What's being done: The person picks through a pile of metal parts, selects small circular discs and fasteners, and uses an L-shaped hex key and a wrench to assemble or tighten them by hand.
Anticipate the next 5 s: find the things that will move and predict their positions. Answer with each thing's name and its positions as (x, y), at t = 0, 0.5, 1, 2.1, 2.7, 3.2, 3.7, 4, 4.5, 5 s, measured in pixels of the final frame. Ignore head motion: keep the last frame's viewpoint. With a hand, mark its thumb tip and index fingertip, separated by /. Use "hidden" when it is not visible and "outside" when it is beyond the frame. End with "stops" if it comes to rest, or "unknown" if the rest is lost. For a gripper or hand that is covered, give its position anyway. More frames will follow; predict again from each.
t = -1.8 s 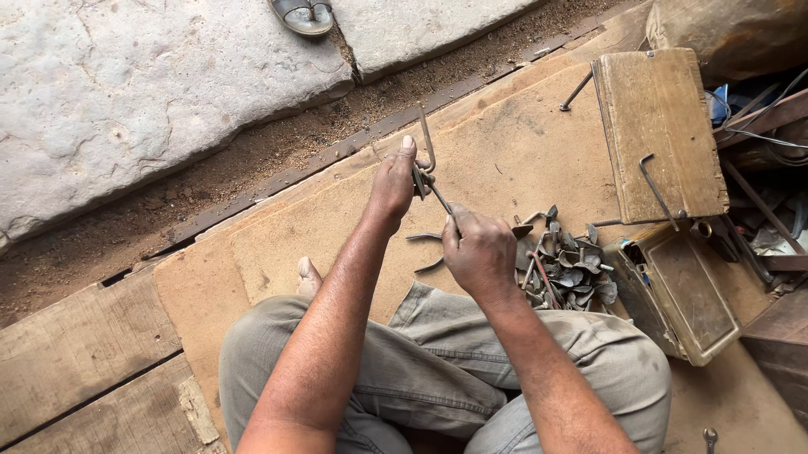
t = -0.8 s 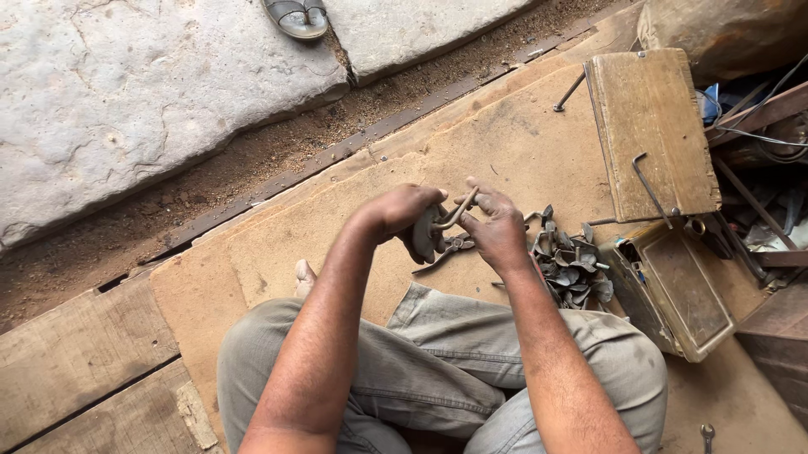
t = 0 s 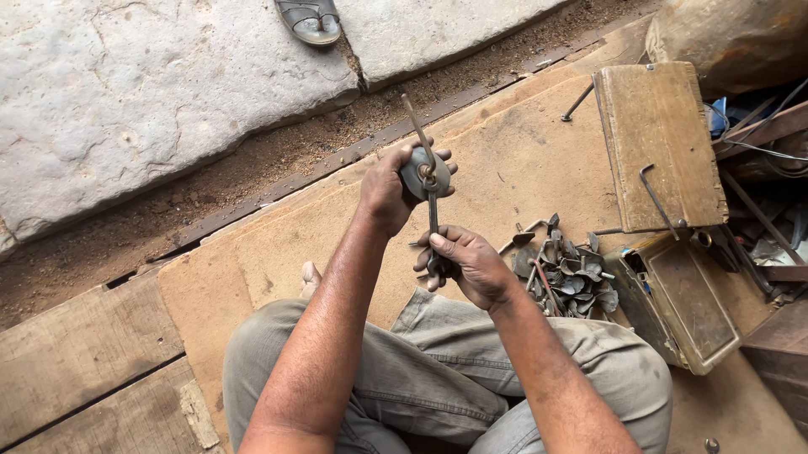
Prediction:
round metal disc with bent rod: (425, 174) (434, 177) (420, 172) (475, 199) (449, 159) (470, 169) (441, 169) (452, 180) (480, 197) (481, 196)
dark open-ended wrench: (433, 224) (455, 220) (548, 163) (574, 190) (543, 196) (522, 205) (498, 221) (492, 264) stops
left hand: (405, 151)/(429, 140) (416, 161)/(435, 147) (402, 159)/(418, 143) (456, 204)/(445, 200) (435, 171)/(437, 177) (461, 194)/(452, 202) (442, 193)/(429, 201) (452, 202)/(442, 209) (479, 225)/(467, 226) (478, 225)/(467, 225)
right hand: (436, 235)/(419, 244) (440, 232)/(430, 238) (533, 191)/(530, 178) (498, 203)/(496, 208) (478, 207)/(461, 214) (463, 211)/(448, 218) (488, 233)/(484, 233) (470, 219)/(468, 222) (495, 199)/(476, 201) (496, 197)/(480, 198)

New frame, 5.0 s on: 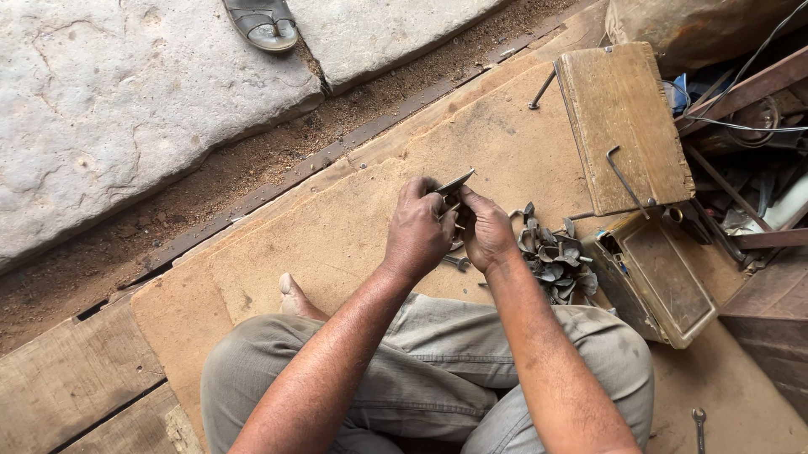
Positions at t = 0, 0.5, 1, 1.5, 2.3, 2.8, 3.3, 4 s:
round metal disc with bent rod: (453, 187) (453, 187) (453, 187) (452, 187) (435, 186) (380, 163) (408, 175) (396, 181)
dark open-ended wrench: (454, 262) (454, 262) (454, 262) (454, 262) (454, 262) (454, 262) (416, 263) (414, 245)
left hand: (452, 217)/(441, 217) (453, 215)/(441, 217) (450, 215)/(440, 216) (449, 214)/(438, 216) (436, 183)/(434, 189) (367, 160)/(373, 164) (389, 167)/(400, 166) (398, 187)/(389, 175)
right hand: (469, 187)/(453, 189) (473, 187)/(455, 190) (464, 191)/(457, 190) (472, 185)/(454, 192) (451, 195)/(445, 203) (435, 250)/(442, 244) stops

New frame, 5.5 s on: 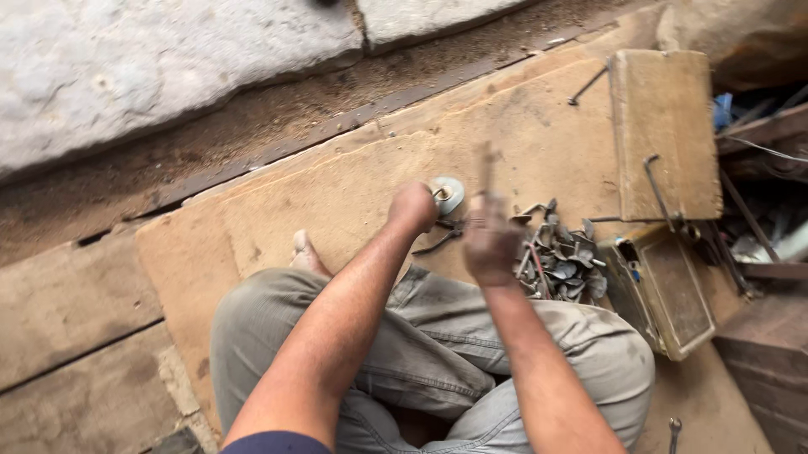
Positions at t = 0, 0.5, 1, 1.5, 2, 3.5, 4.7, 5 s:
round metal disc with bent rod: (443, 194) (441, 197) (432, 133) (394, 55) (338, 46) (460, 113) (481, 156) (482, 160)
dark open-ended wrench: (485, 179) (459, 189) (413, 143) (373, 104) (339, 70) (447, 159) (489, 221) (489, 221)
left hand: (426, 215)/(427, 211) (426, 207)/(424, 203) (428, 158)/(428, 164) (393, 103)/(339, 88) (209, 63)/(211, 56) (456, 125)/(451, 132) (474, 175)/(474, 173) (474, 166)/(471, 173)
right hand: (477, 206)/(480, 193) (462, 211)/(470, 209) (451, 190)/(447, 197) (401, 120)/(403, 130) (366, 87)/(370, 102) (467, 174)/(456, 198) (501, 236)/(501, 240) (540, 222)/(546, 222)

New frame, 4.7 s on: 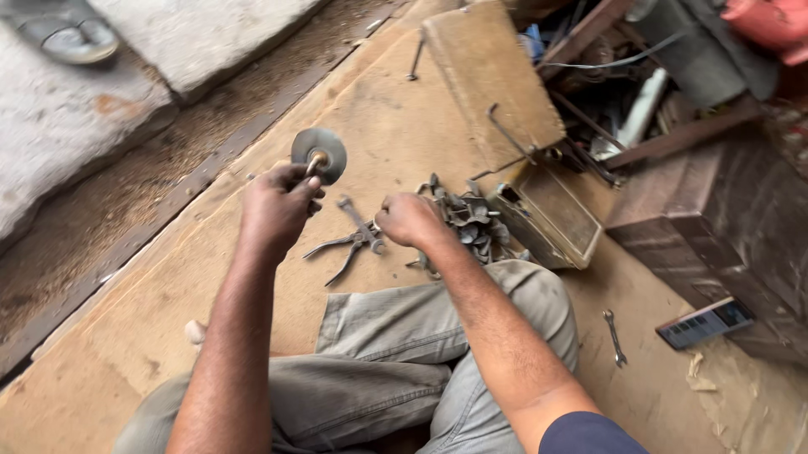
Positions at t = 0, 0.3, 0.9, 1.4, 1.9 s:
round metal disc with bent rod: (318, 155) (322, 158) (318, 161) (420, 141) (405, 142)
left hand: (320, 177)/(321, 173) (316, 168)/(319, 174) (331, 186)/(331, 178) (335, 197)/(323, 185) (337, 202)/(319, 187)
right hand: (382, 217)/(385, 219) (409, 190)/(416, 185) (332, 227)/(332, 222) (410, 165)/(410, 173) (421, 170)/(419, 162)

